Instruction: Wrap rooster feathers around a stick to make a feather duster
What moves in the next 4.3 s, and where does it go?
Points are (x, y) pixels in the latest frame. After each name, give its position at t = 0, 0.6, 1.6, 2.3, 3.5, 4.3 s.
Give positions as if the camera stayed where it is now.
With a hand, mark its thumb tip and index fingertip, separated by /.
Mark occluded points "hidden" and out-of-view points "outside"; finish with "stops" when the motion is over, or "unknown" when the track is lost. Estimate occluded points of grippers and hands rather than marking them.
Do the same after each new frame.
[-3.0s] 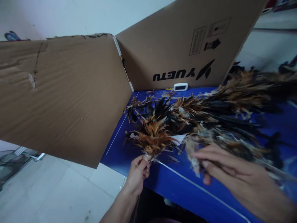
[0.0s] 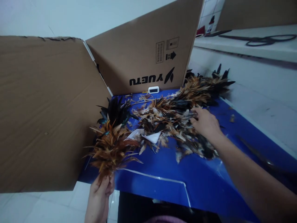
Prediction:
feather duster on a stick: (111, 142) (113, 144) (103, 149) (94, 152) (96, 151) (98, 152)
white paper strip: (145, 136) (145, 136) (136, 136) (141, 136) (141, 135) (143, 145)
left hand: (111, 174)/(110, 178) (114, 175)/(112, 181) (105, 182)/(103, 190) (96, 184)/(94, 194) (98, 184)/(95, 194) (99, 182)/(97, 193)
right hand: (190, 118)/(187, 114) (180, 131)/(180, 133) (147, 140)/(144, 140) (141, 150)/(140, 152) (153, 128)/(154, 130) (158, 143)/(156, 144)

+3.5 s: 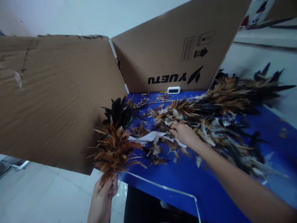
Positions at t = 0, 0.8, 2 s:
white paper strip: (157, 136) (159, 146) (163, 154)
right hand: (172, 130)/(172, 132) (177, 146)/(173, 147) (181, 138)/(177, 127)

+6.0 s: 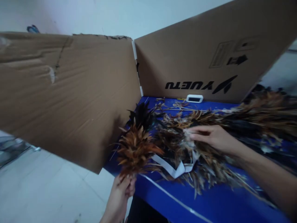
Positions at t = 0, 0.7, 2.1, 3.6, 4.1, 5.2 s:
feather duster on a stick: (136, 145) (169, 148) (199, 160) (159, 151) (179, 148) (183, 154)
white binding string: (176, 199) (181, 186) hidden (196, 212) outside outside
small downy feather tuft: (187, 138) (159, 173) hidden hidden hidden hidden
small orange feather tuft: hidden hidden hidden (171, 125) (181, 179) hidden
left hand: (133, 174)/(130, 180) (159, 173)/(162, 181) (173, 190)/(179, 189) (154, 174)/(152, 182) (174, 186)/(168, 189) (176, 184)/(168, 191)
right hand: (189, 135)/(185, 130) (195, 201)/(188, 203) (179, 183)/(174, 187) (170, 138)/(168, 131) (184, 187)/(182, 188) (180, 194)/(182, 199)

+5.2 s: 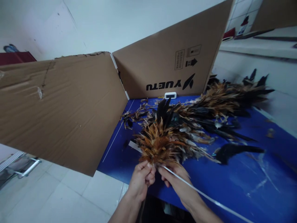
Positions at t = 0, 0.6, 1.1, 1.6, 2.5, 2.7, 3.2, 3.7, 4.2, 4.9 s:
feather duster on a stick: (159, 140) (170, 142) (198, 183) (161, 146) (155, 138) (154, 139) (164, 146) (166, 144) (169, 143) (176, 147)
white binding string: (200, 192) (162, 181) (161, 172) hidden hidden hidden (179, 176) (183, 175) (178, 222) (182, 212)
left hand: (153, 163)/(150, 171) (153, 163)/(156, 172) (157, 194)/(163, 181) (140, 167)/(144, 175) (143, 162)/(142, 171) (146, 162)/(143, 170) (151, 165)/(150, 177) (152, 163)/(152, 173) (155, 164)/(155, 174) (161, 169)/(160, 179)
right hand: (158, 171)/(161, 174) (178, 193)/(166, 190) (156, 154)/(163, 159) (155, 167)/(151, 161) (172, 171)/(164, 171) (167, 186)/(164, 194) (162, 186)/(160, 190) (164, 183)/(158, 180) (164, 175)/(160, 177) (164, 173)/(160, 166)

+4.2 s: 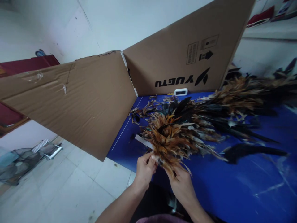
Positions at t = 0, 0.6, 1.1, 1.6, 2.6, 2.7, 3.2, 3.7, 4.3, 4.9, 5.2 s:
feather duster on a stick: (173, 136) (179, 140) (179, 140) (175, 136) (188, 143) (195, 150) (214, 203) (185, 149) (172, 139) (173, 134) (174, 134)
white binding string: (175, 204) (179, 197) (182, 197) (179, 186) (173, 166) (172, 166) (175, 179) (193, 197) (161, 162) (159, 156) (159, 157)
left hand: (157, 154)/(157, 163) (162, 158)/(161, 168) (165, 158)/(167, 168) (162, 153)/(164, 164) (158, 165)/(162, 157) (160, 169)/(164, 162) (168, 195)/(174, 186) (156, 165)/(160, 173) (157, 156)/(160, 162) (161, 153)/(163, 157) (159, 154)/(164, 154)
right hand: (165, 165)/(161, 166) (166, 163)/(163, 157) (168, 161)/(166, 163) unknown

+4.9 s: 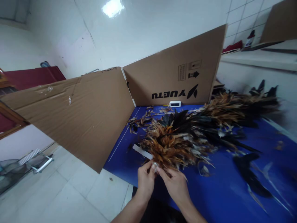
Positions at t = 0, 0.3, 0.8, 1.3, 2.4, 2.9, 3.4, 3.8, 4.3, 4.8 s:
feather duster on a stick: (168, 144) (169, 143) (167, 140) (166, 141) (171, 139) (183, 138) (207, 134) (201, 134) (192, 127) (191, 130)
white binding string: (155, 166) (156, 167) (157, 165) (154, 161) (159, 164) (169, 161) (189, 156) (187, 155) (182, 148) (185, 149)
left hand: (157, 162)/(160, 167) (156, 164)/(160, 163) (155, 167)/(158, 159) (152, 169)/(154, 158) (159, 166)/(157, 164) (171, 162)/(174, 172) (192, 157)/(191, 169) (189, 155)/(193, 164) (185, 148)/(188, 155) (189, 148)/(189, 156)
right hand: (158, 166)/(156, 170) (159, 167)/(158, 171) (160, 164)/(159, 168) (156, 164)/(156, 162) (161, 167)/(161, 165) unknown

